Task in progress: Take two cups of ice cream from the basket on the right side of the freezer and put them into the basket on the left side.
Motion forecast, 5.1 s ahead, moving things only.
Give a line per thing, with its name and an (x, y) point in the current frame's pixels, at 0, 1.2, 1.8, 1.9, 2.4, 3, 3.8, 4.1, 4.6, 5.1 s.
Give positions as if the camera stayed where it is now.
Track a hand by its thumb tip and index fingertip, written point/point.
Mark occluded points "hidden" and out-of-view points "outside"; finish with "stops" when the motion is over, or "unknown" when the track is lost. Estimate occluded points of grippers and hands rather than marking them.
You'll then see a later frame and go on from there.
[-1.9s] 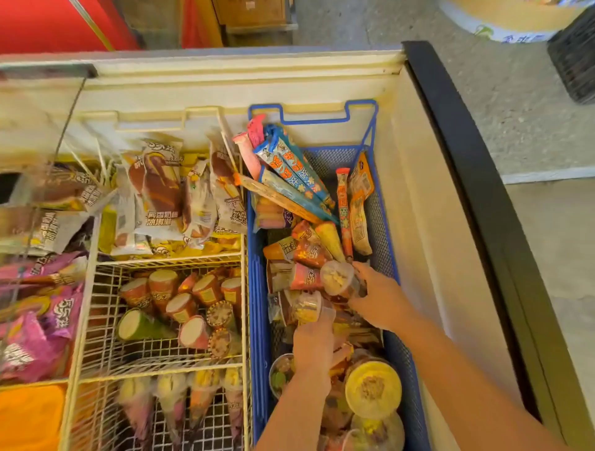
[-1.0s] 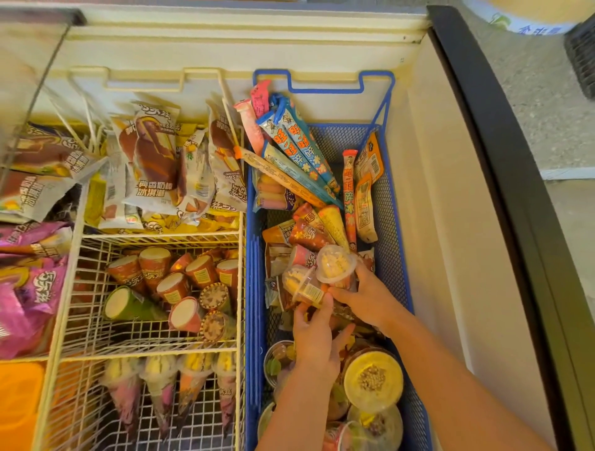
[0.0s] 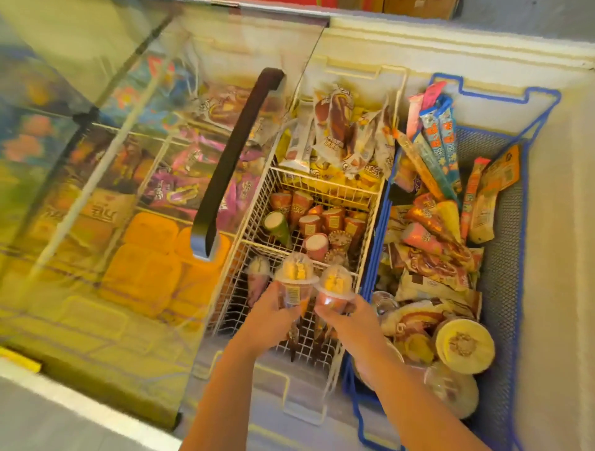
clear-domed ice cream cone: (296, 283) (289, 290) (288, 296) (288, 297) (287, 303) stops
clear-domed orange ice cream cone: (334, 292) (318, 306) stops
pink wrapped ice cream cone: (421, 239) (421, 239) (421, 239) (421, 239) (421, 239) (416, 232) (424, 225) (404, 203) (308, 199) (278, 220)
red-brown wrapped ice cream cone: (429, 221) (429, 221) (429, 221) (429, 221) (429, 221) (422, 215) (434, 240) (419, 213) (331, 200) (305, 217)
left hand: (306, 303)/(301, 280) (294, 314)/(278, 293) (310, 294)/(297, 290) (329, 288)/(316, 286) (432, 260)/(437, 271) (438, 232)/(423, 245) (433, 222)/(422, 227) (409, 202)/(405, 208) (319, 200)/(305, 199) (294, 229)/(270, 207)
right hand: (315, 306)/(329, 295) (303, 311)/(318, 310) (326, 295)/(326, 298) (346, 287)/(344, 291) (456, 250)/(449, 245) (437, 222)/(435, 209) (430, 234)/(429, 229) (420, 221)/(409, 211) (328, 219)/(331, 202) (292, 238)/(313, 198)

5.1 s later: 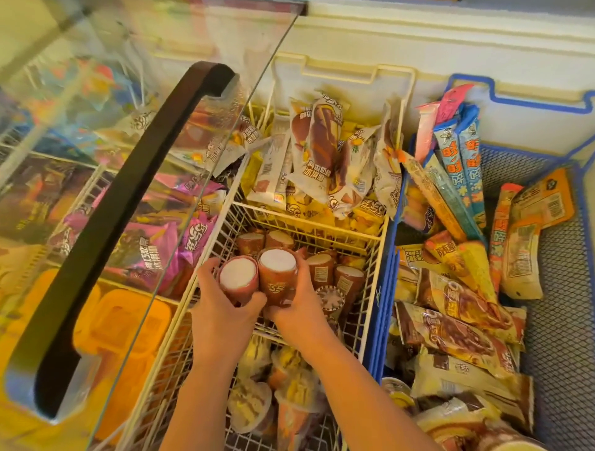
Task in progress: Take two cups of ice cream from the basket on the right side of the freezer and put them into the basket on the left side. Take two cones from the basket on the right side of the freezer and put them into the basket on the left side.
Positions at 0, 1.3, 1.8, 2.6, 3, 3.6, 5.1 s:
pink wrapped ice cream cone: (239, 280) (240, 284) (236, 290) (231, 295) stops
red-brown wrapped ice cream cone: (278, 273) (267, 293) (264, 297) stops
slim orange-red wrapped cone: (446, 253) (446, 253) (446, 253) (446, 253) (446, 253) (442, 249) (306, 266)
slim yellow wrapped cone: (478, 268) (478, 268) (478, 268) (478, 268) (478, 268) (471, 259) (332, 270)
left hand: (261, 294)/(226, 263) (248, 300)/(234, 255) (232, 305)/(244, 283) (432, 287)/(432, 276) (470, 283)/(461, 280) (466, 263)/(453, 274) (314, 285)/(308, 288)
right hand: (260, 305)/(286, 251) (272, 303)/(271, 293) (283, 308)/(269, 304) (470, 291)/(463, 277) (486, 283)/(489, 266) (476, 276)/(485, 259) (324, 291)/(344, 264)

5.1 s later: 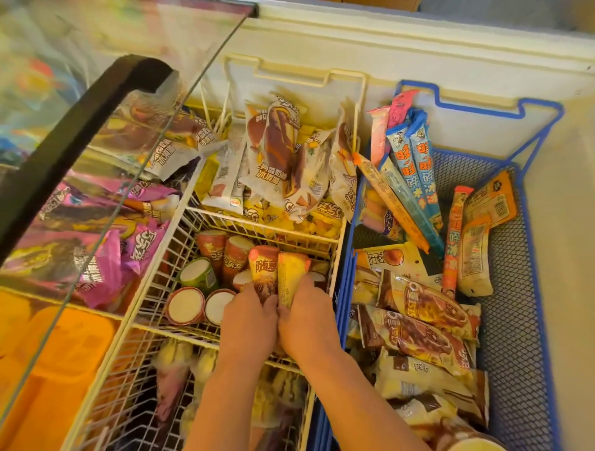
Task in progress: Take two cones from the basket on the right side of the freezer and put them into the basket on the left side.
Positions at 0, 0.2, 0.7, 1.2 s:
slim orange-red wrapped cone: (264, 272) (269, 268) (274, 259) (263, 262)
slim yellow wrapped cone: (291, 275) (297, 269) (298, 261) (296, 268)
left hand: (272, 292)/(267, 295) (277, 287)/(270, 284) (282, 280)/(273, 275) (274, 299)/(262, 289)
right hand: (281, 297)/(303, 269) (291, 292)/(310, 261) (297, 285)/(305, 269) (295, 306)/(298, 291)

